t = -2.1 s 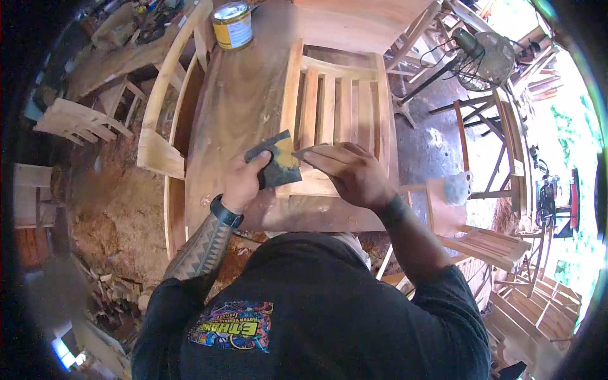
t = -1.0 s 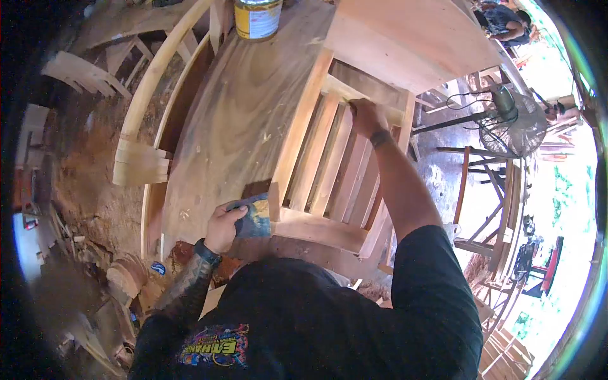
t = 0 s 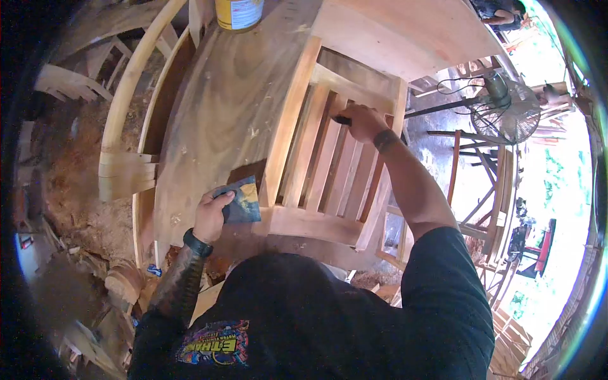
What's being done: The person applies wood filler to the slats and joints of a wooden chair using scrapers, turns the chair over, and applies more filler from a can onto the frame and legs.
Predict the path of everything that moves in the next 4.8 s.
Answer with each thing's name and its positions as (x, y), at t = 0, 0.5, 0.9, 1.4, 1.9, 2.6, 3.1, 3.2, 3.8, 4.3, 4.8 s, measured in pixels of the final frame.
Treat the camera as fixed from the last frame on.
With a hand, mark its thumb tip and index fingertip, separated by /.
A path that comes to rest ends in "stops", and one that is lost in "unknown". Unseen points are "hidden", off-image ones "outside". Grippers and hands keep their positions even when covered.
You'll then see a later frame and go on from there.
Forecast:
wide metal scraper with yellow filler: (240, 200) (238, 201) (243, 198) (247, 205) (247, 233) (234, 221) (244, 220) (245, 221) (266, 241) (308, 254) (333, 234)
small dark metal scraper: (341, 120) (343, 110) (344, 87) (330, 140) (314, 205) (352, 103) (327, 148) (321, 174) (337, 219) (351, 274) (384, 233)
left hand: (230, 193)/(237, 190) (228, 194)/(235, 192) (230, 189)/(236, 187) (234, 194)/(242, 192) (237, 222)/(243, 218) (222, 215)/(227, 208) (231, 211)/(236, 206) (232, 211)/(237, 205) (253, 231)/(269, 221) (292, 250)/(309, 227) (327, 229)/(333, 220)
right hand: (352, 122)/(339, 118) (351, 114)/(341, 106) (350, 93)/(341, 88) (343, 150)/(329, 134) (324, 213)/(317, 199) (357, 105)/(344, 101) (336, 154)/(321, 148) (329, 180)/(316, 174) (339, 224)/(332, 212) (347, 274)/(361, 254) (384, 243)/(382, 225)

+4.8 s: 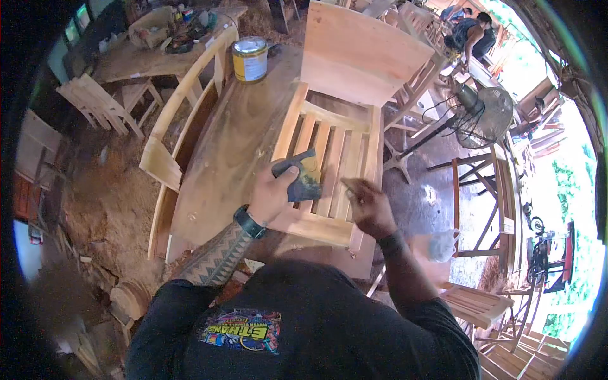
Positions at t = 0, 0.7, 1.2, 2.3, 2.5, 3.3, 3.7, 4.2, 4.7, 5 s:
wide metal scraper with yellow filler: (301, 177) (318, 168) (267, 173) (259, 190) (262, 189) (264, 203) (284, 193) (290, 147) (262, 189) (262, 183)
small dark metal scraper: (348, 186) (332, 176) (353, 140) (338, 125) (334, 133) (318, 211) (314, 188) (342, 159) (333, 153) (341, 131)
left hand: (295, 169)/(301, 167) (316, 171)/(321, 164) (245, 162)/(261, 161) (243, 186)/(246, 179) (243, 184)/(251, 181) (245, 191)/(258, 199) (274, 178)/(280, 185) (273, 138)/(278, 146) (247, 180)/(255, 183) (246, 174)/(255, 178)
right hand: (351, 196)/(344, 179) (334, 186)/(332, 164) (362, 144)/(351, 138) (346, 128)/(340, 126) (344, 136)/(334, 133) (327, 217)/(322, 211) (325, 195)/(313, 186) (346, 165)/(340, 161) (338, 158)/(333, 150) (344, 134)/(340, 133)

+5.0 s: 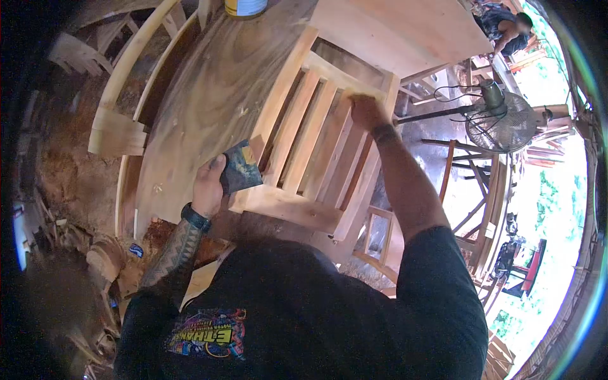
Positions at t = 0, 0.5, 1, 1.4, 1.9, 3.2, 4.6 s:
wide metal scraper with yellow filler: (240, 167) (237, 179) (241, 189) (248, 198) (229, 213) (252, 201) (295, 183)
small dark metal scraper: (351, 99) (335, 120) (310, 188) (305, 211) (347, 94) (319, 208) (332, 195)
left hand: (219, 155)/(232, 158) (214, 169)/(227, 171) (219, 177)/(229, 180) (228, 183)/(237, 185) (203, 203)/(214, 198) (230, 185)/(243, 192) (284, 171)/(300, 164)
right hand: (353, 104)/(348, 101) (346, 128)/(338, 122) (318, 194)/(314, 188) (311, 214)/(309, 210) (354, 104)/(345, 95) (320, 208)/(320, 201) (330, 203)/(330, 177)

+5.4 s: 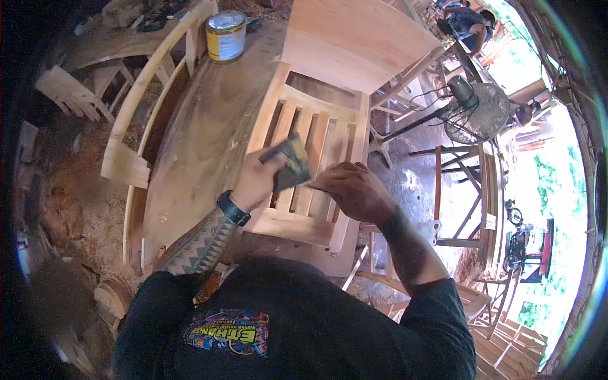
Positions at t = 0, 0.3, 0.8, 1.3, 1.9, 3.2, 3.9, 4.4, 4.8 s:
wide metal scraper with yellow filler: (289, 162) (261, 151) (239, 179) (226, 187) (232, 186) (243, 157) (238, 169) (227, 186) (228, 179)
small dark metal scraper: (316, 184) (351, 127) (339, 124) (332, 160) (322, 211) (329, 169) (317, 225) (341, 111) (336, 142)
left hand: (283, 155)/(289, 155) (253, 143)/(260, 143) (232, 172)/(238, 174) (219, 182)/(227, 180) (224, 178)/(234, 176) (232, 149)/(240, 148) (224, 160)/(237, 153) (215, 183)/(218, 178) (217, 171)/(225, 170)
right hand: (332, 189)/(318, 182) (356, 129)/(350, 127) (347, 130)/(341, 126) (340, 164)/(334, 159) (330, 219)/(324, 211) (337, 172)/(328, 169) (326, 231)/(322, 225) (345, 117)/(339, 112) (343, 143)/(336, 142)

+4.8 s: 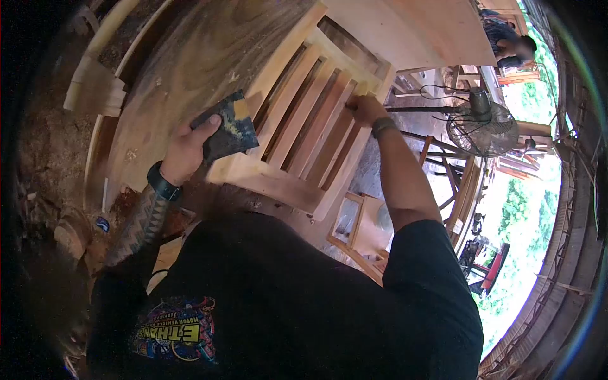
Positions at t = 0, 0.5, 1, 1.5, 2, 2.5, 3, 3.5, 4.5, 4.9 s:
wide metal scraper with yellow filler: (228, 126) (222, 156) (247, 191) (284, 192) (246, 179) (239, 199) (203, 195) (193, 186) (309, 207) (360, 222)
small dark metal scraper: (350, 105) (306, 186) (327, 209) (320, 211) (337, 199) (338, 187) (330, 175) (304, 169) (340, 209) (385, 194)
left hand: (217, 115)/(226, 113) (209, 148)/(223, 138) (238, 180)/(254, 176) (282, 187)/(291, 169) (234, 174)/(248, 162) (233, 195)/(242, 182) (191, 195)/(203, 182) (181, 185)/(191, 172) (302, 193)/(317, 189) (355, 213)/(362, 205)
right hand: (357, 110)/(349, 106) (314, 192)/(306, 185) (332, 208)/(327, 193) (321, 226)/(318, 202) (342, 196)/(342, 185) (336, 184)/(341, 178) (327, 173)/(325, 167) (305, 165)/(309, 164) (352, 209)/(345, 208) (387, 197)/(389, 188)

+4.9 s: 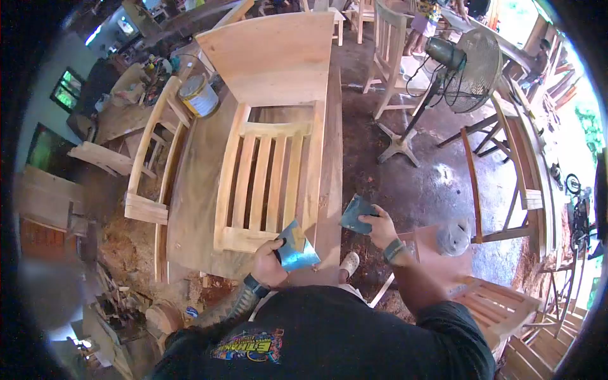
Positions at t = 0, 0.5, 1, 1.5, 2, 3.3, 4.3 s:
wide metal scraper with yellow filler: (295, 248) (284, 254) (284, 243) (367, 174) (396, 115) (355, 50) (333, 23)
small dark metal scraper: (359, 215) (336, 225) (342, 240) (393, 168) (419, 122) (360, 45) (339, 17)
wooden chair with slatted back: (276, 128) (276, 128) (276, 128) (276, 128) (276, 128) (264, 113) (285, 67)
left hand: (277, 239)/(294, 231) (263, 252)/(279, 243) (261, 248)/(274, 231) (349, 178)/(355, 175) (394, 123)/(393, 125) (324, 128)/(323, 129) (334, 94)/(321, 93)
right hand: (362, 216)/(363, 207) (339, 217)/(334, 220) (341, 235)/(342, 233) (399, 168)/(390, 165) (424, 126)/(410, 130) (360, 49)/(359, 55) (344, 28)/(339, 23)

